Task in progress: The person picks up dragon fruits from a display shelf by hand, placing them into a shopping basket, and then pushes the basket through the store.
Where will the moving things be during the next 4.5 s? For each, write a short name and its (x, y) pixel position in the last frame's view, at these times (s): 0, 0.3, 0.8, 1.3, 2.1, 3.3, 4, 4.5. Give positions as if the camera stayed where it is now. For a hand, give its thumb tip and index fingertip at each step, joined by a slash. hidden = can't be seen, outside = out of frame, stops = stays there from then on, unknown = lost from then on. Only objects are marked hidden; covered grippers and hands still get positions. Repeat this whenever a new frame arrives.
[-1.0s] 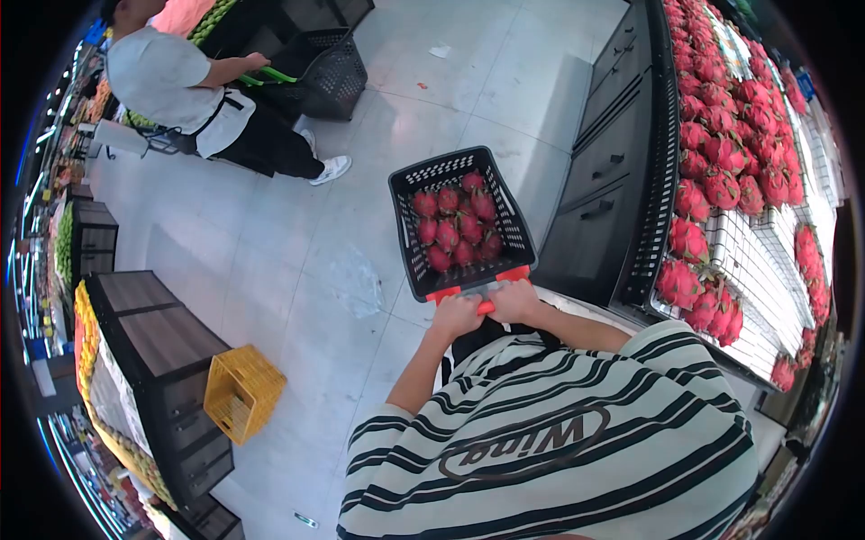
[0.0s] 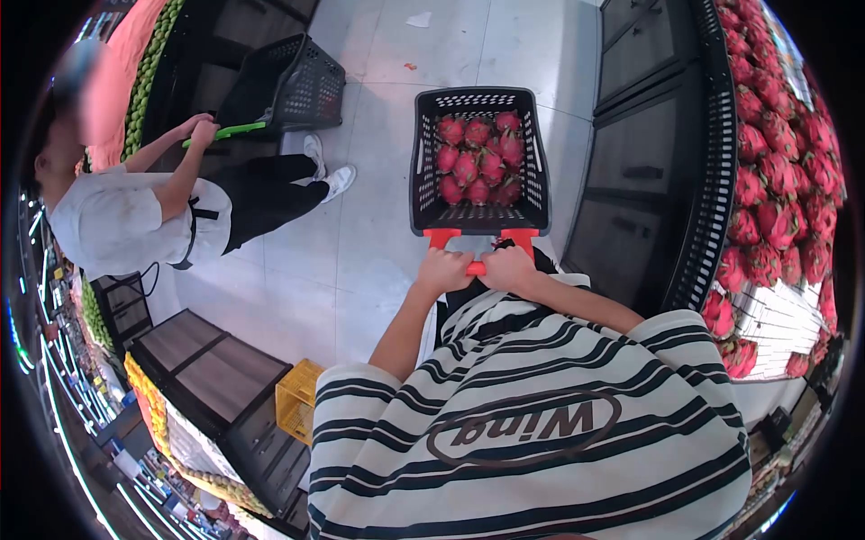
black shopping basket with red handle: (478, 165) (473, 129) (465, 70) (476, 29) outside outside outside outside
left hand: (470, 267)/(463, 263) (467, 229)/(460, 224) (473, 162)/(467, 155) (482, 102)/(478, 99) (481, 44)/(475, 39) outside outside outside
right hand: (483, 273)/(491, 265) (481, 235)/(489, 229) (485, 165)/(496, 165) (495, 108)/(507, 109) (494, 45)/(504, 47) (516, 3)/(526, 5) outside outside

